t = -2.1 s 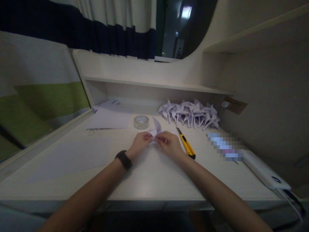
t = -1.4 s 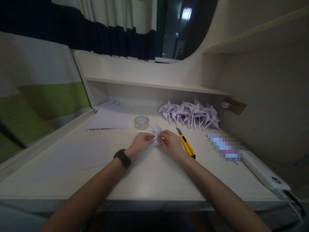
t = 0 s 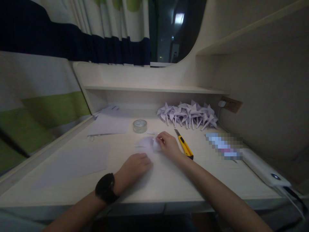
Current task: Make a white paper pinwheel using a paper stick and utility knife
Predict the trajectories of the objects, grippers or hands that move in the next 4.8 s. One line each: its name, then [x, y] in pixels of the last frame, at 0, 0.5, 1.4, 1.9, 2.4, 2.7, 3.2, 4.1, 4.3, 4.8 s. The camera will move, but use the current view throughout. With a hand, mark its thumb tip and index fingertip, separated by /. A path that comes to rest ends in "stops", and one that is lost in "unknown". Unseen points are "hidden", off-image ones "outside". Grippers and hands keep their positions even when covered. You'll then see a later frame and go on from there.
white paper pinwheel head: [151, 144] [149, 140] [147, 139] [142, 145] [143, 143] [145, 140] [152, 137] [155, 141] stops
left hand: [149, 168]/[151, 169] [138, 141]/[134, 142] [138, 139]/[138, 142] [136, 145]/[131, 148] [138, 141]/[138, 142] [142, 139]/[142, 138] [148, 137]/[151, 134] [150, 141]/[155, 138] stops
right hand: [159, 139]/[157, 140] [161, 135]/[158, 136] [158, 137]/[156, 138] [154, 143]/[151, 143] [154, 145]/[151, 144] [154, 144]/[152, 143] [159, 140]/[156, 138] [158, 150]/[158, 147] [159, 148]/[156, 146] [157, 148]/[156, 145]

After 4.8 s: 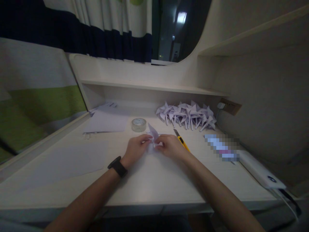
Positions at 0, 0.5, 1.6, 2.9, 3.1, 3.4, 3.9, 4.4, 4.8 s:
left hand: [150, 141]/[153, 139] [149, 141]/[153, 139] [149, 138]/[151, 136] [150, 137]/[149, 135] [150, 137]/[149, 136] [151, 138]/[150, 137] [153, 143]/[152, 139] [152, 142]/[149, 140] [142, 133]/[141, 134]
right hand: [157, 147]/[155, 145] [157, 146]/[154, 145] [156, 144]/[155, 139] [155, 146]/[155, 141] [156, 145]/[155, 142] [155, 144]/[156, 142] [157, 142]/[155, 141] [156, 142]/[155, 144] [160, 137]/[159, 139]

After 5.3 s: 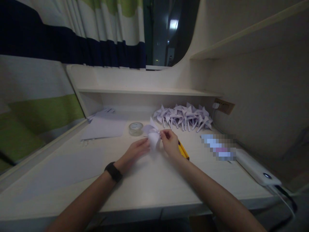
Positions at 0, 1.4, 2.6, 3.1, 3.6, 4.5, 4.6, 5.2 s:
white paper pinwheel head: [153, 135] [145, 136] [146, 137] [146, 136] [146, 137] [147, 137] [148, 136] [152, 137]
left hand: [150, 144]/[153, 140] [142, 140]/[145, 139] [139, 136]/[148, 131] [141, 134]/[149, 131] [136, 137]/[148, 133] unknown
right hand: [161, 132]/[161, 134] [153, 141]/[151, 141] [152, 147]/[148, 145] [153, 146]/[149, 144] [152, 146]/[152, 147] [152, 145]/[151, 145] [153, 144]/[151, 143] [156, 137]/[154, 137]

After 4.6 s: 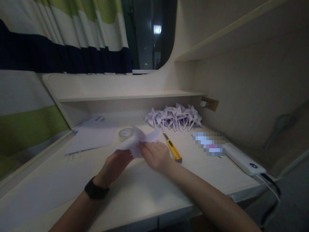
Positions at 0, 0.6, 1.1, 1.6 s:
white paper pinwheel head: [137, 142] [142, 142] [146, 147] [141, 147]
left hand: [126, 146]/[133, 147] [135, 151]/[139, 139] [139, 159]/[141, 141] [136, 152]/[138, 141]
right hand: [143, 150]/[141, 149] [146, 141]/[145, 142] [146, 147]/[145, 144] [144, 148]/[144, 147]

